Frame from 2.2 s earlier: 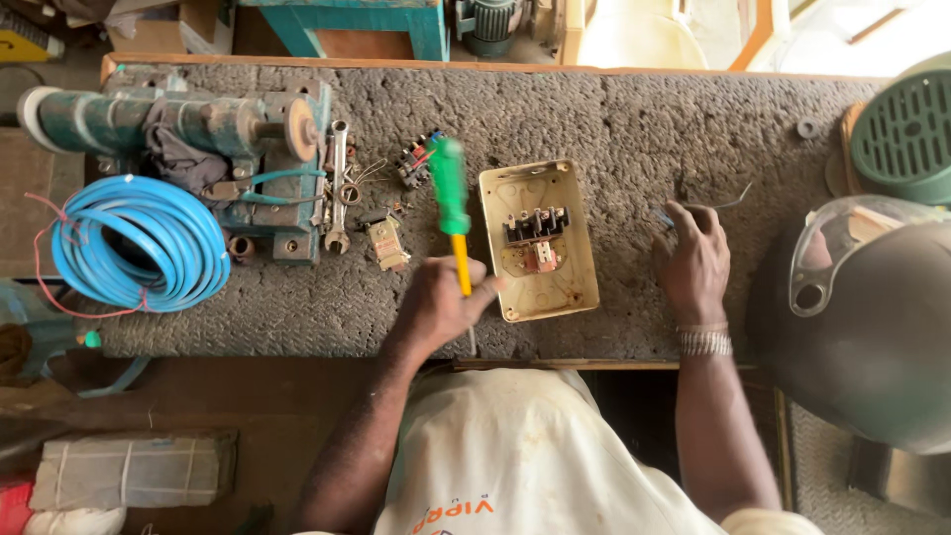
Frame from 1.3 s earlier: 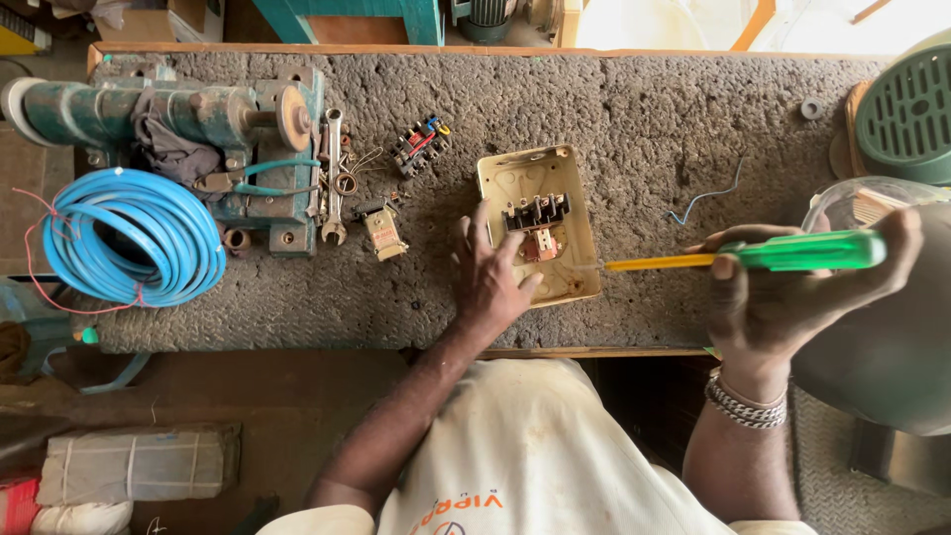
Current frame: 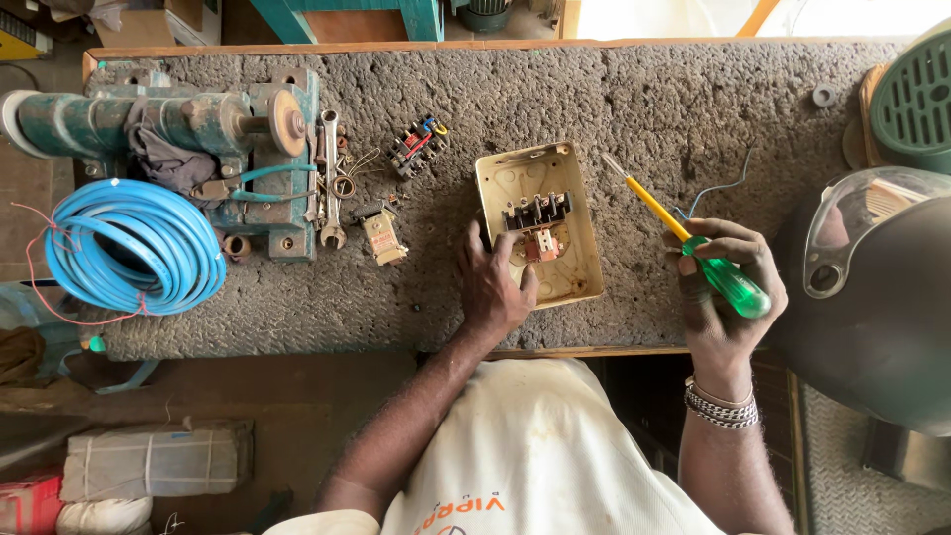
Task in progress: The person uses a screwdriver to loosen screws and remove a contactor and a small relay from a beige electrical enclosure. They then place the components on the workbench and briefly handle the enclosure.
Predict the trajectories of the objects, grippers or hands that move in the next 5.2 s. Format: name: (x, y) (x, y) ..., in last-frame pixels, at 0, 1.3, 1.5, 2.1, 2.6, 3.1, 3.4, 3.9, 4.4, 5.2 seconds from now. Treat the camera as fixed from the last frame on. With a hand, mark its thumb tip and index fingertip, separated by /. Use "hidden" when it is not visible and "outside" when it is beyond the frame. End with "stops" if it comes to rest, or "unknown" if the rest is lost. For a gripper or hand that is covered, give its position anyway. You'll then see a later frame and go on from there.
green-handled screwdriver with yellow shaft: (681, 233) (672, 271) (665, 257) (673, 243) (636, 210) stops
beige electrical enclosure with contactor: (538, 226) (538, 226) (538, 226) (538, 226) (536, 230) (537, 229) (536, 229) (558, 203) (551, 218) (549, 213)
left hand: (528, 271)/(511, 231) (500, 236)/(496, 194) (541, 223)/(532, 196) (529, 211)/(517, 186) (501, 232)/(468, 186) (510, 246)/(472, 183) (507, 247)/(472, 182) (514, 235)/(489, 167) (502, 226)/(496, 174) (508, 222)/(487, 152)
right hand: (682, 255)/(696, 251) (693, 311)/(706, 289) (690, 291)/(702, 272) (684, 293)/(683, 269) (587, 269)/(598, 243) (588, 266)/(585, 234) (588, 267)/(585, 233) (594, 247)/(602, 218) (582, 258)/(583, 226) (626, 275)/(628, 247)

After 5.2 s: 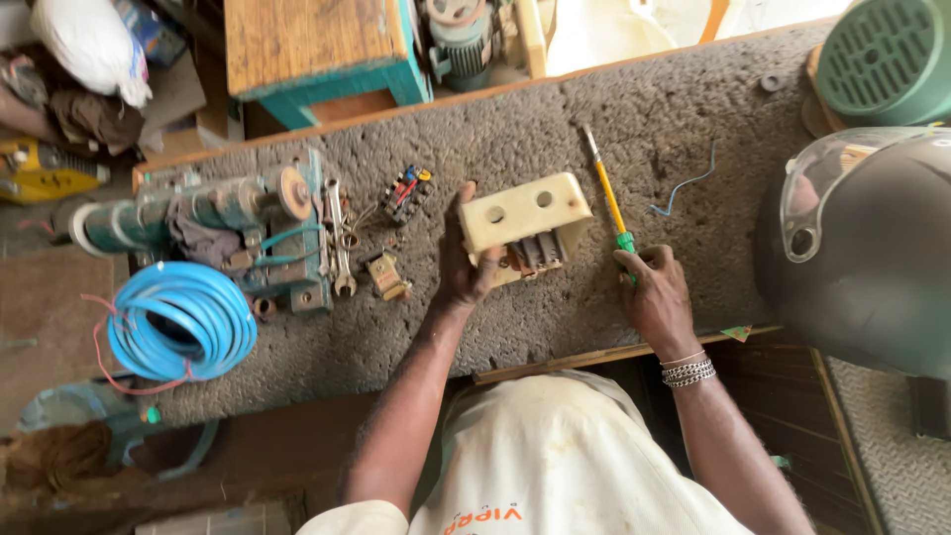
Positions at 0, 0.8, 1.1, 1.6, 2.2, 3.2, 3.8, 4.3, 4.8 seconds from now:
green-handled screwdriver with yellow shaft: (615, 214) (720, 333) (699, 380) (610, 319) stops
left hand: (492, 242)/(464, 186) (482, 227)/(444, 196) (484, 225)/(455, 184) (509, 249)/(499, 211) (508, 257)/(494, 213) (522, 261)/(492, 216) stops
right hand: (624, 278)/(619, 252) (740, 379)/(739, 350) (733, 418)/(724, 390) (634, 355)/(631, 334) (634, 348)/(625, 333) stops

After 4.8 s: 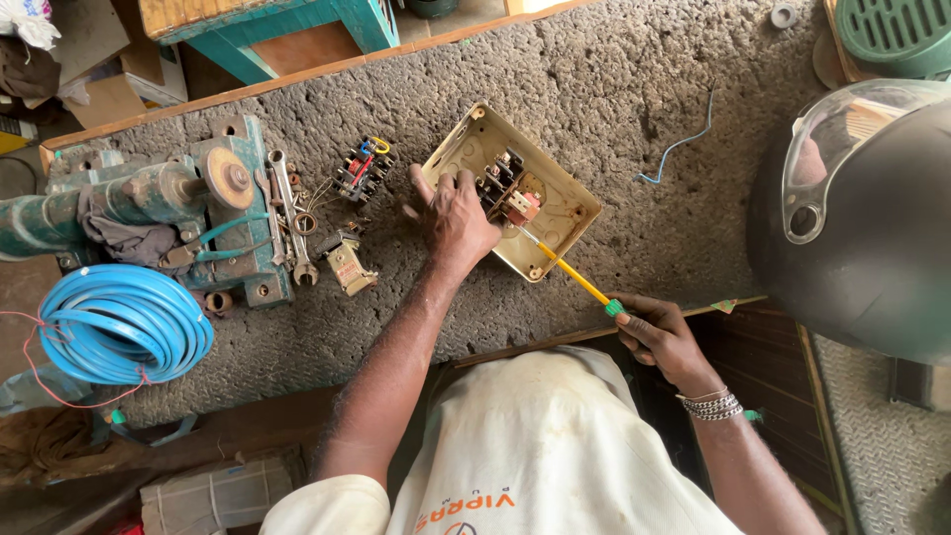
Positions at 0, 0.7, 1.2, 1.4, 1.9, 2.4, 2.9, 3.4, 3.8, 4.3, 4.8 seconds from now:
green-handled screwdriver with yellow shaft: (596, 293) (596, 292) (594, 290) (595, 290) (600, 290) (599, 288) (598, 289) (599, 255) (594, 237) stops
beige electrical enclosure with contactor: (508, 192) (508, 193) (506, 193) (507, 192) (509, 191) (510, 190) (510, 191) (493, 171) (483, 163) stops
left hand: (502, 230)/(464, 179) (486, 230)/(463, 182) (488, 226)/(464, 185) (488, 227)/(462, 180) (486, 225)/(464, 181) (498, 221)/(467, 180) (579, 316)/(577, 311) (587, 237)/(585, 249) (581, 221)/(582, 224) (587, 225)/(583, 211) (596, 224)/(593, 218)
right hand: (619, 316)/(606, 301) (622, 306)/(605, 296) (608, 306)/(613, 289) (611, 308)/(616, 294) (605, 308)/(620, 298) (605, 309)/(622, 297) (609, 310)/(617, 297) (613, 278)/(615, 262) (627, 255)/(632, 247) (628, 260)/(631, 242) (633, 257)/(634, 239)

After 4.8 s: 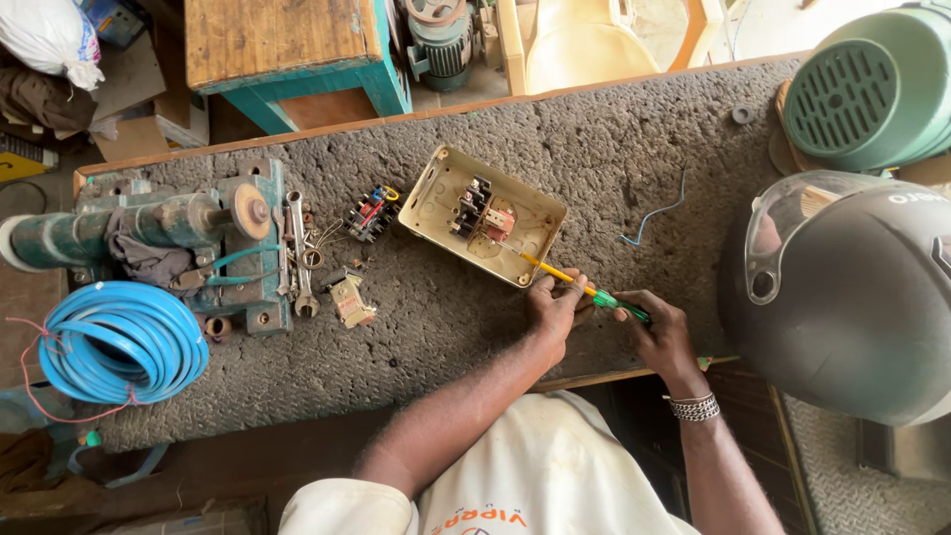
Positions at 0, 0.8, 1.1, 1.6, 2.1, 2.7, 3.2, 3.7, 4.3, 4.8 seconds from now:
left hand: (583, 280)/(580, 274) (582, 280)/(579, 278) (577, 282)/(574, 276) (571, 284)/(571, 275) (568, 282)/(563, 273) (571, 281)/(562, 277) (574, 276)/(564, 275) (567, 281)/(557, 261) (569, 279)/(563, 259) (573, 281)/(576, 270)
right hand: (615, 311)/(616, 295) (613, 312)/(617, 296) (609, 319)/(612, 301) (610, 319)/(609, 308) (602, 321)/(608, 298) (604, 310)/(599, 316) (605, 301)/(603, 313) (610, 315)/(608, 308) (607, 322)/(607, 306) (611, 317)/(608, 315)

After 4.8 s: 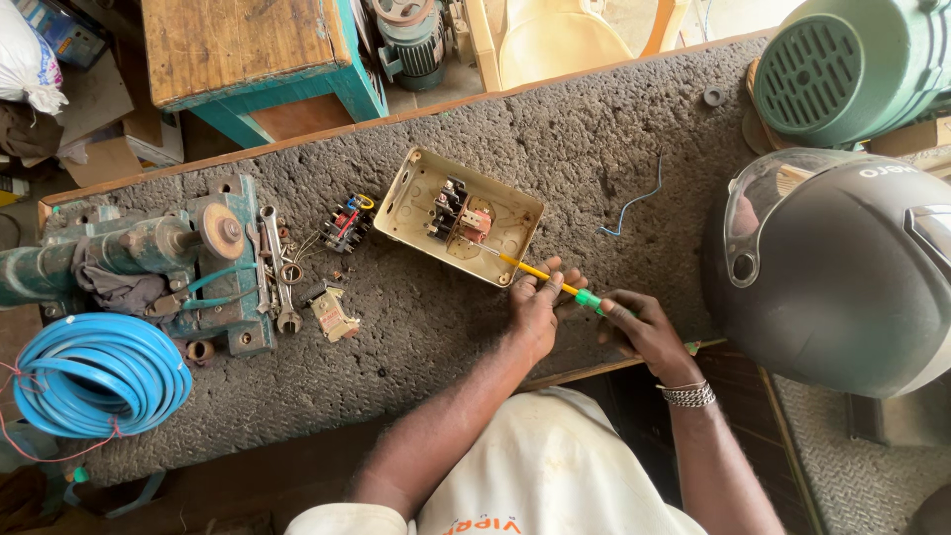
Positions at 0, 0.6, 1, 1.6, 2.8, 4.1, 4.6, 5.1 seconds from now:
right hand: (599, 309)/(595, 307) (603, 300)/(598, 295) (610, 299)/(606, 290) (603, 298)/(602, 287) (600, 305)/(605, 307) (596, 309)/(601, 297) stops

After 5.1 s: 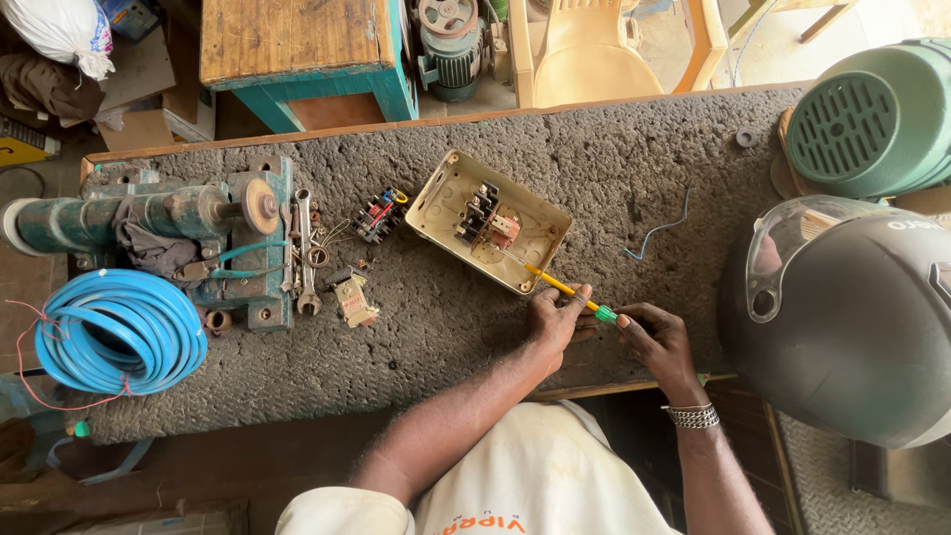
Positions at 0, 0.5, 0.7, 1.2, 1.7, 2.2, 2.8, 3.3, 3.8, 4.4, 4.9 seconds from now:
green-handled screwdriver with yellow shaft: (587, 303) (588, 302) (587, 301) (584, 304) (581, 307) (576, 307) (592, 308) (588, 303) (590, 306) (641, 343) (628, 347)
left hand: (588, 290)/(586, 292) (588, 290)/(586, 293) (588, 290)/(585, 292) (588, 293)/(580, 286) (577, 300)/(568, 275) (573, 293)/(569, 277) (511, 276)/(506, 283) (473, 222)/(471, 236) (481, 227)/(476, 240) (521, 288)/(513, 287) (512, 289)/(507, 279)
right hand: (618, 321)/(614, 315) (619, 319)/(615, 315) (620, 318)/(615, 316) (607, 328)/(615, 316) (607, 331)/(609, 318) (605, 336)/(602, 318) (627, 326)/(621, 318) (623, 321)/(620, 315) (619, 330)/(622, 321) (672, 368)/(668, 362) (659, 375)/(655, 370)

